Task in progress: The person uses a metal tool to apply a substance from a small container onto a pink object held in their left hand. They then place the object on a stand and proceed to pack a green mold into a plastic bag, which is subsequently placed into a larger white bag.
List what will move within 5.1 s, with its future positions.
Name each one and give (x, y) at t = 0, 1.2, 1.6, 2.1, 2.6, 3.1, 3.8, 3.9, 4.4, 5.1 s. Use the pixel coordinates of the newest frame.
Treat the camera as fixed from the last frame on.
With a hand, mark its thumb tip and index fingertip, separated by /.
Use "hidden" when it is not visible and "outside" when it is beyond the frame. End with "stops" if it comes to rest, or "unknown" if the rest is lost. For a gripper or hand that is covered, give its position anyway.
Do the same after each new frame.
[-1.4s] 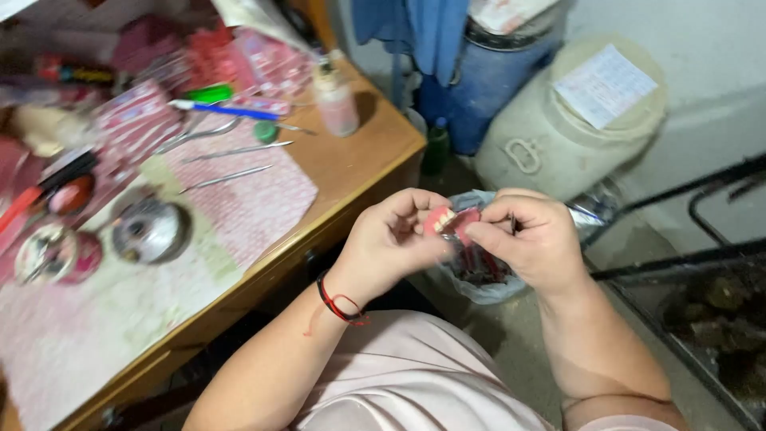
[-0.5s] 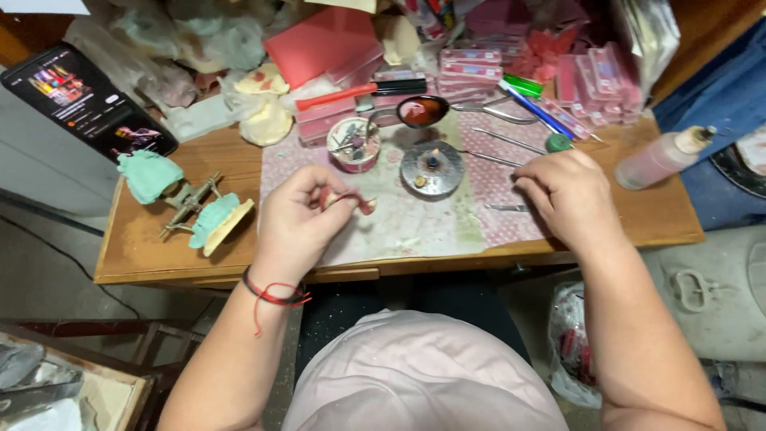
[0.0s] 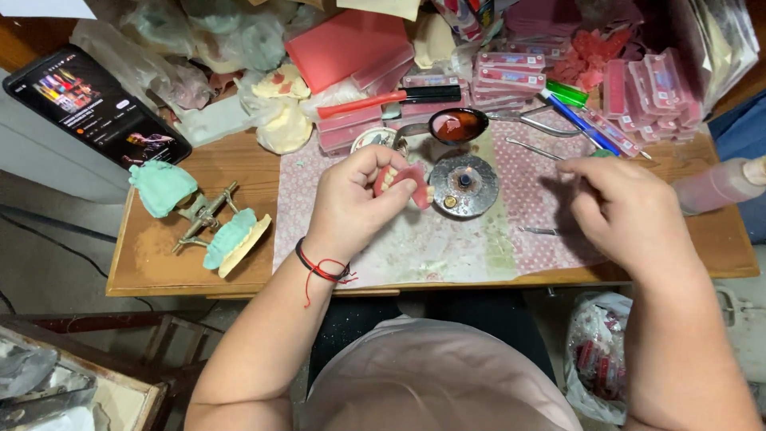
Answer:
pink wax denture: (405, 183) (416, 201) (416, 197) (414, 194) (407, 194) (413, 212) (415, 204) (415, 204) (415, 200) (415, 198)
metal wax spatula: (563, 177) (540, 179) (542, 181) (543, 181) (540, 182) stops
left hand: (409, 184)/(408, 178) (405, 192)/(417, 191) (413, 197)/(416, 185) (424, 194)/(422, 184) (407, 197)/(407, 186) (414, 209)/(419, 195) (427, 202)/(427, 190) (428, 201)/(427, 191) (423, 197)/(422, 188) (422, 194)/(421, 189)
right hand: (589, 194)/(566, 165) (556, 166)/(526, 174) (558, 164)/(523, 174) (557, 164)/(526, 174) (550, 164)/(523, 178) (553, 170)/(519, 184) stops

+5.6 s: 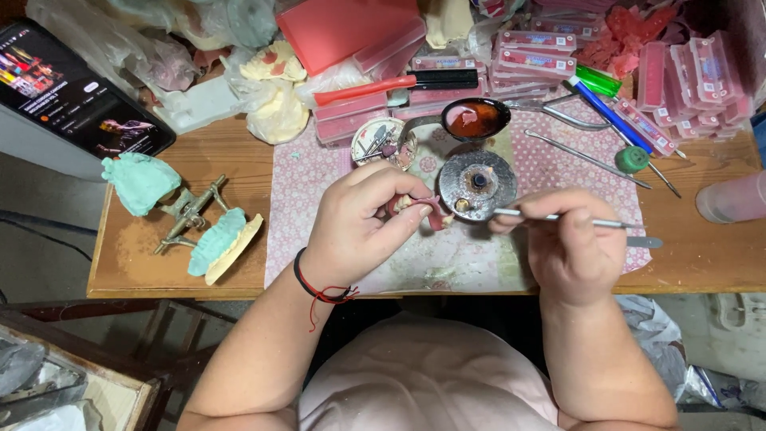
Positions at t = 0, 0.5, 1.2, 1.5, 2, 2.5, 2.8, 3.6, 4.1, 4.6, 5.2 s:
pink wax denture: (427, 211) (428, 221) (428, 222) (428, 223) (429, 211) (427, 209) (424, 211) (421, 208) (418, 207) (418, 206) (416, 200)
metal wax spatula: (557, 218) (541, 234) (540, 242) (542, 238) (566, 161) (572, 190) (537, 236) (533, 247) (520, 258) (512, 260) (542, 199)
left hand: (425, 204)/(427, 198) (435, 214)/(437, 205) (427, 212)/(432, 210) (427, 213)/(433, 211) (423, 205)/(430, 198) (415, 199)/(426, 197) (416, 200)/(428, 198) (422, 201)/(425, 194) (415, 202)/(412, 199) (416, 201)/(408, 199) (407, 195)/(406, 184)
right hand: (577, 209)/(525, 213) (554, 234)/(515, 232) (550, 246)/(519, 239) (553, 239)/(524, 236) (572, 151)/(541, 145) (582, 182)/(553, 180) (540, 242)/(518, 232) (544, 263)/(511, 247) (524, 276)/(499, 251) (511, 280)/(494, 254) (541, 185)/(519, 187)

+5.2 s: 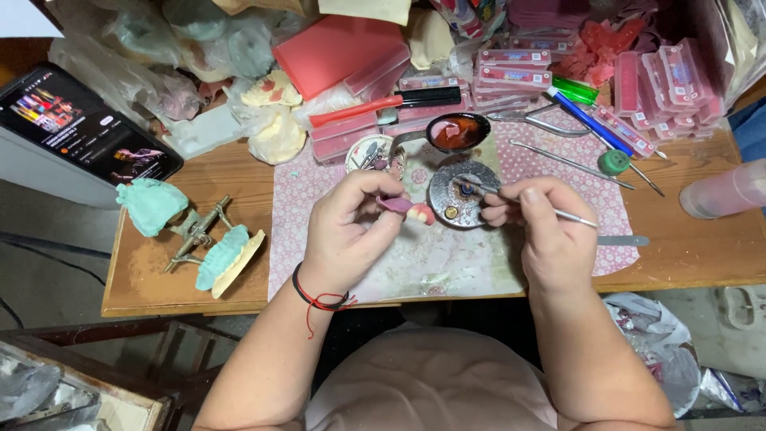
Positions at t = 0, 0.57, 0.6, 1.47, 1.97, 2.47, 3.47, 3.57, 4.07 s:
pink wax denture: (407, 210) (413, 224) (413, 224) (415, 226) stops
metal wax spatula: (527, 204) (534, 201) (534, 201) (539, 205) (537, 217) (498, 270) (502, 271) (505, 272) (491, 269)
left hand: (399, 206)/(396, 195) (407, 219)/(405, 228) (408, 221)/(405, 230) (406, 215)/(398, 239) (408, 217)/(399, 241) stops
right hand: (525, 190)/(505, 194) (525, 193)/(507, 189) (525, 193)/(508, 190) (526, 194)/(513, 193) (534, 215)/(514, 205) (498, 280)/(470, 256) (503, 286)/(477, 259) (504, 285)/(479, 257) (487, 285)/(469, 257)

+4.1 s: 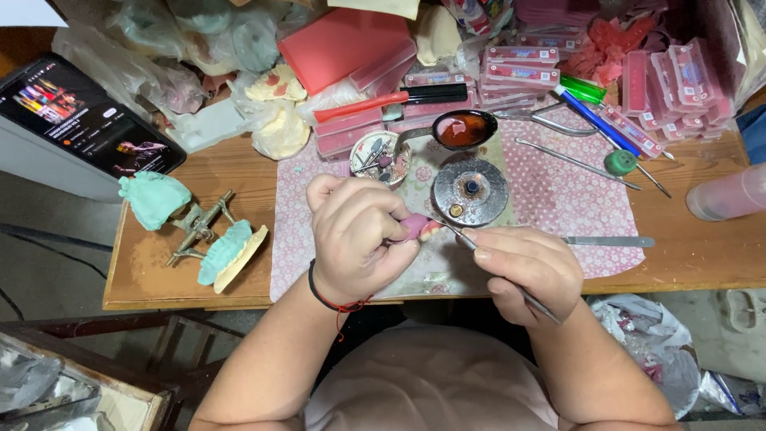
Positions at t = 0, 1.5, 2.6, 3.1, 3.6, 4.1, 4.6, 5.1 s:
pink wax denture: (418, 227) (401, 208) (384, 254) (386, 271) (400, 237) (421, 197) (432, 221) (431, 221)
metal wax spatula: (498, 268) (536, 211) (549, 212) (548, 208) (547, 205) (549, 209) (537, 248) (533, 256)
left hand: (419, 218)/(403, 239) (398, 209)/(391, 214) (355, 265)/(386, 228) (381, 252)/(392, 248) (388, 212)/(397, 202) (408, 195)/(420, 175) (423, 220)/(433, 209) (425, 220)/(433, 209)
right hand: (493, 285)/(476, 256) (525, 202)/(511, 197) (540, 199)/(532, 196) (539, 196)/(532, 195) (539, 196)/(533, 193) (539, 202)/(531, 197) (548, 251)/(523, 243) (541, 258)/(515, 251)

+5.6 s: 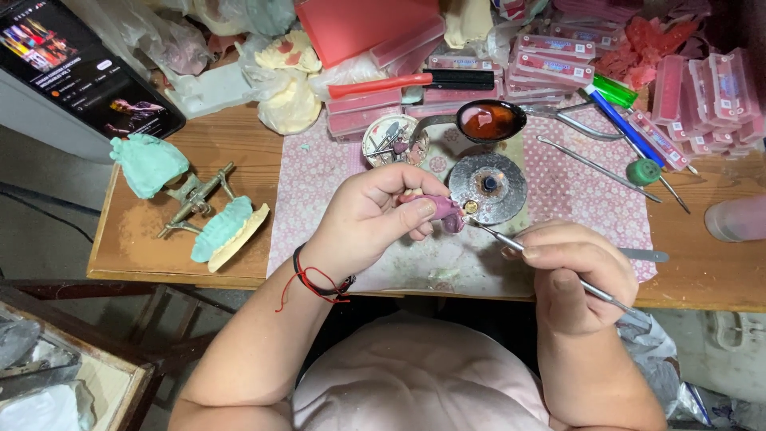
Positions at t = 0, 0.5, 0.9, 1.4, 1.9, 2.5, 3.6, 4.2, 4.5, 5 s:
pink wax denture: (438, 210) (437, 210) (435, 210) (436, 214) (437, 219) (436, 225) (435, 232) (463, 222) stops
metal wax spatula: (553, 266) (549, 270) (542, 276) (536, 280) (535, 280) (537, 281) (545, 273) (563, 268) stops
left hand: (432, 206)/(442, 195) (430, 205)/(441, 194) (428, 202)/(439, 194) (426, 200)/(437, 190) (426, 203)/(436, 185) (425, 207)/(427, 184) (433, 222)/(428, 201) (446, 249)/(466, 248) stops
right hand: (561, 269)/(531, 257) (558, 276)/(525, 263) (544, 278)/(519, 269) (540, 289)/(516, 276) (536, 298)/(517, 276) (543, 294)/(518, 271) (549, 277)/(528, 265) (572, 275)/(548, 263) (559, 273)/(538, 265) (563, 275)/(544, 268)

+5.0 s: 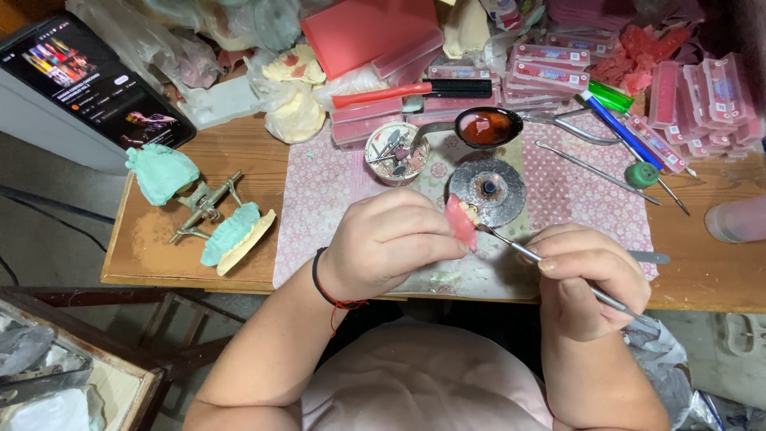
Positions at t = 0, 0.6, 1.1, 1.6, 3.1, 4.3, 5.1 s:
pink wax denture: (461, 221) (441, 207) (426, 221) (442, 232) (445, 252) (448, 245) (364, 229)
metal wax spatula: (563, 272) (575, 238) (561, 241) (508, 276) (497, 273) (525, 279) (580, 193)
left hand: (444, 248)/(462, 248) (434, 220)/(439, 186) (436, 240)/(410, 210) (448, 253)/(415, 223) (462, 271)/(420, 221) (456, 270)/(416, 241) (364, 251)/(336, 220)
right hand: (562, 273)/(544, 267) (582, 240)/(558, 228) (554, 236)/(536, 226) (503, 296)/(487, 276) (501, 295)/(490, 288) (520, 295)/(506, 275) (589, 209)/(581, 196)

